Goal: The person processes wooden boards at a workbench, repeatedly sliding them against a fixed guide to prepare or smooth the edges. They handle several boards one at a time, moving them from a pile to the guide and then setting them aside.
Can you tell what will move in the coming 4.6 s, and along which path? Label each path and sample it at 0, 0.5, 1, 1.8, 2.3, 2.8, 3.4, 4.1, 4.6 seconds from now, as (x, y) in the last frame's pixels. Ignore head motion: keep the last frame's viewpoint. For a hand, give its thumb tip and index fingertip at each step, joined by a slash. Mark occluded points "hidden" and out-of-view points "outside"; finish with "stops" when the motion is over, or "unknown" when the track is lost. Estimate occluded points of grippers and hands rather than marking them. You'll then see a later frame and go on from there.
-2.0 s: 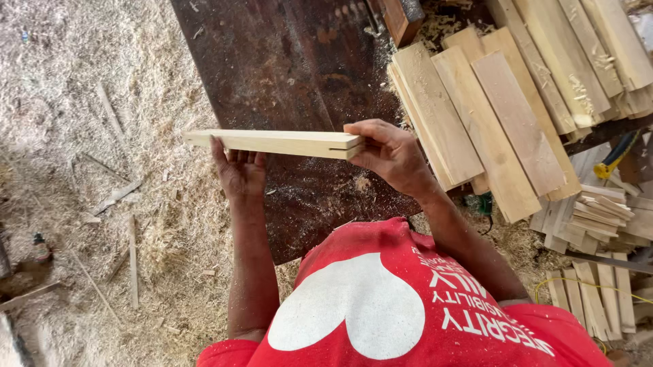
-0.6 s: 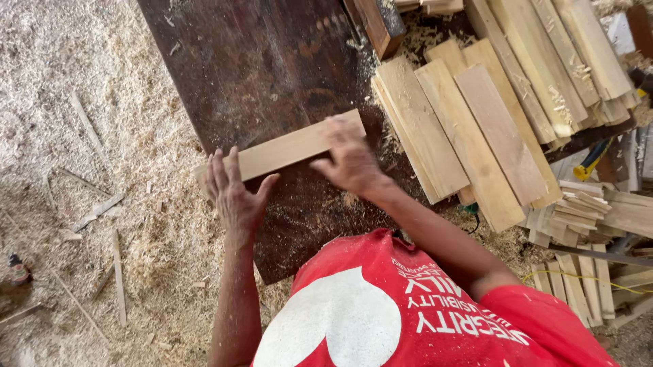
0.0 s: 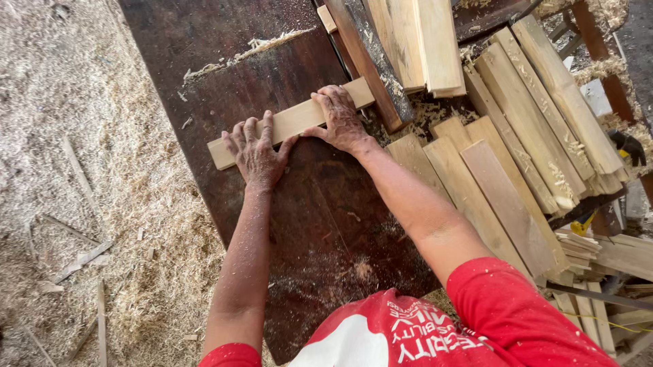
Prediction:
pale wooden board: (292, 122) (289, 101) (289, 89) (293, 142) (274, 226) (299, 151) (293, 117) (283, 84) (313, 186)
left hand: (295, 138)/(266, 112) (292, 118)/(263, 91) (293, 104)/(265, 78) (286, 153)/(261, 122) (293, 240)/(255, 206) (290, 177)/(258, 147) (288, 139)/(254, 112) (275, 109)/(241, 84) (291, 207)/(277, 163)
right hand: (303, 134)/(315, 93) (297, 114)/(310, 71) (296, 100)/(310, 61) (304, 174)/(326, 129) (330, 218)/(341, 186) (305, 165)/(308, 129) (305, 127)/(306, 93) (292, 96)/(291, 64) (323, 209)/(329, 174)

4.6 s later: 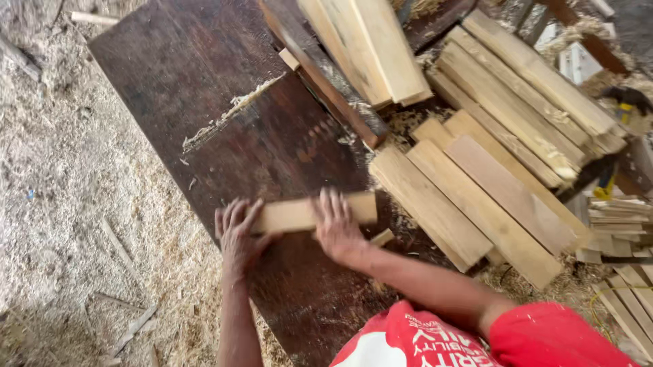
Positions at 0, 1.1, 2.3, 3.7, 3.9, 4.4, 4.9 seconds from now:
pale wooden board: (298, 214) (429, 42) stops
pale wooden board with a darker end: (433, 208) (433, 208) (405, 179) (294, 156) (291, 150) (284, 138) (299, 153)
small pale wood offcut: (382, 239) (516, 82) hidden hidden hidden hidden hidden
left hand: (282, 238)/(261, 201) (246, 306)/(226, 293) (295, 273)/(274, 259) (291, 171)/(263, 153) (289, 166)/(260, 147) (280, 150)/(253, 133) (295, 174)/(268, 147)
right hand: (313, 233)/(310, 200) (517, 89)/(527, 83) (425, 242)/(415, 226) (294, 167)/(297, 131) (292, 161)/(294, 127) (282, 146)/(285, 114) (296, 164)/(305, 128)

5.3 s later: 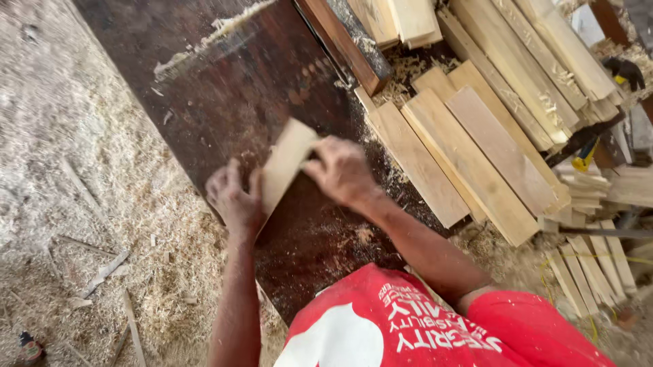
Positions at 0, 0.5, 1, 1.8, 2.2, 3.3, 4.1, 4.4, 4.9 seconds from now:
pale wooden board with a darker end: (278, 175) (286, 221) (293, 124) (287, 97) (279, 87) (298, 214) (320, 70) outside hidden
small wood offcut: (364, 99) (355, 205) (360, 265) stops
left hand: (262, 173)/(235, 160) (280, 254)/(259, 220) (294, 155)/(267, 122) (284, 109)/(261, 79) (281, 92)/(255, 66) (290, 240)/(276, 204) (280, 189)/(245, 167) (279, 212)/(252, 193) (306, 237)/(291, 218)
right hand: (304, 167)/(313, 150) (328, 154)/(345, 161) (293, 144)/(293, 104) (283, 102)/(286, 67) (276, 92)/(279, 56) (321, 185)/(322, 164) (367, 111)/(379, 83) outside (465, 164)/(490, 147)

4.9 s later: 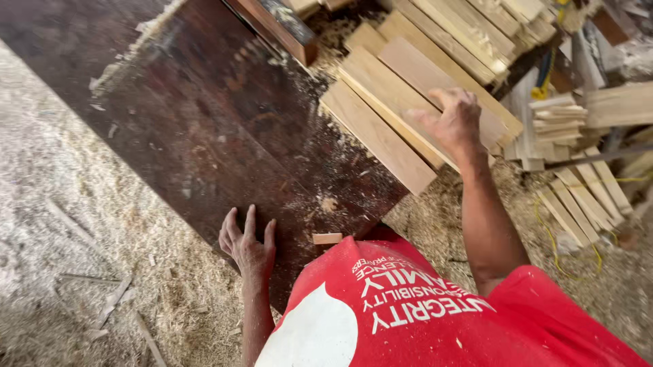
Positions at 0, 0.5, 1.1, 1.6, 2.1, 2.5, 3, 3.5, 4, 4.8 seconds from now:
yellowish wooden board: (393, 102) (402, 118) (274, 173) (254, 154) (227, 113) (217, 96) (203, 76) (198, 72) (209, 136) (243, 179)
small wood offcut: hidden hidden hidden hidden hidden hidden hidden hidden (320, 162) (336, 223)
left hand: (271, 224)/(251, 208) (269, 216)/(248, 201) (293, 190)/(271, 176) (270, 198)/(233, 175) (228, 145)/(187, 129) (217, 131)/(178, 114) (202, 109)/(163, 93) (197, 102)/(160, 87) (191, 146)/(153, 153) (241, 213)/(202, 196)
right hand: (410, 117)/(431, 95) (418, 146)/(437, 122) (309, 190)/(306, 199) (263, 171)/(245, 137) (241, 126)/(237, 85) (228, 109)/(225, 68) (214, 92)/(211, 50) (210, 85)/(202, 43) (250, 198)/(255, 155) (285, 199)/(286, 172)

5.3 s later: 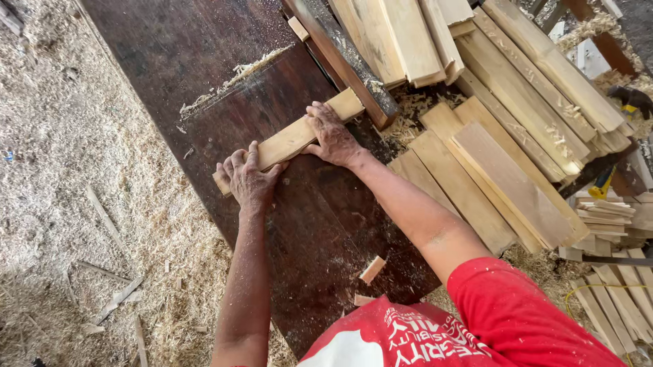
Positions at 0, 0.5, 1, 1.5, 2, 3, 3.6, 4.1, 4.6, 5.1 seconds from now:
yellowish wooden board: (289, 142) (283, 122) (270, 98) (270, 101) (300, 226) (416, 68) stops
pinkish wooden board: (512, 186) (512, 186) (512, 186) (512, 186) (512, 186) (512, 186) (428, 192) (311, 181) (303, 147) (298, 129)
small wood offcut: hidden hidden hidden (322, 125) (335, 177) (365, 296) stops
left hand: (285, 167)/(253, 145) (280, 148)/(250, 127) (268, 124)/(236, 103) (263, 130)/(235, 106) (283, 252)/(259, 216) (241, 306)/(208, 292) (344, 264)/(319, 222) (295, 217)/(284, 193) (289, 174)/(279, 156) (283, 156)/(275, 139)
right hand: (304, 149)/(307, 115) (298, 134)/(300, 101) (281, 113)/(286, 80) (284, 115)/(287, 78) (314, 240)/(315, 205) (491, 126)/(513, 107) (439, 207)/(435, 181) (324, 196)/(338, 171) (309, 159)/(317, 124) (301, 144)/(312, 120)

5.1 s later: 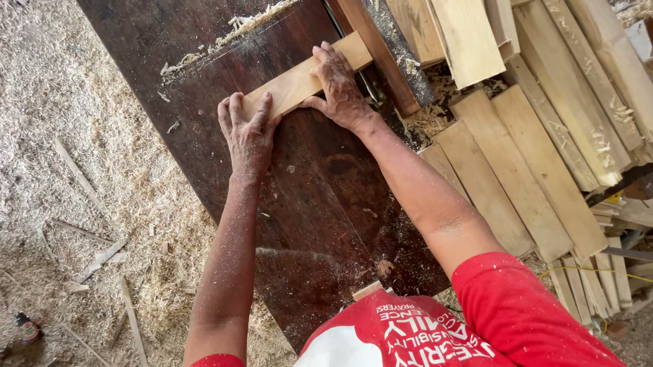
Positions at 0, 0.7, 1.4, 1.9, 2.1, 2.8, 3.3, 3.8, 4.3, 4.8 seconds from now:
pinkish wooden board: (298, 85) (290, 26) (313, 116) (257, 246) (264, 205) (313, 127) (311, 84) (304, 64) (297, 42) (287, 16)
small pinkish wood offcut: hidden hidden (411, 128) (377, 208) (364, 239) (342, 294) stops
left hand: (277, 118)/(267, 96) (266, 73)/(254, 50) (258, 119)/(234, 93) (269, 221)/(228, 198) (274, 189)/(239, 163) (287, 145)/(255, 115) (287, 120)/(254, 87) (281, 105)/(249, 70) (276, 91)/(242, 56) (272, 71)/(234, 34)
right hand: (300, 101)/(314, 70) (290, 57)/(301, 23) (302, 149)/(325, 101) (346, 156)/(373, 119) (320, 203)/(341, 186) (299, 134)/(312, 81) (297, 108)/(313, 56) (290, 94)/(306, 39) (284, 79)/(299, 25) (278, 56)/(293, 2)

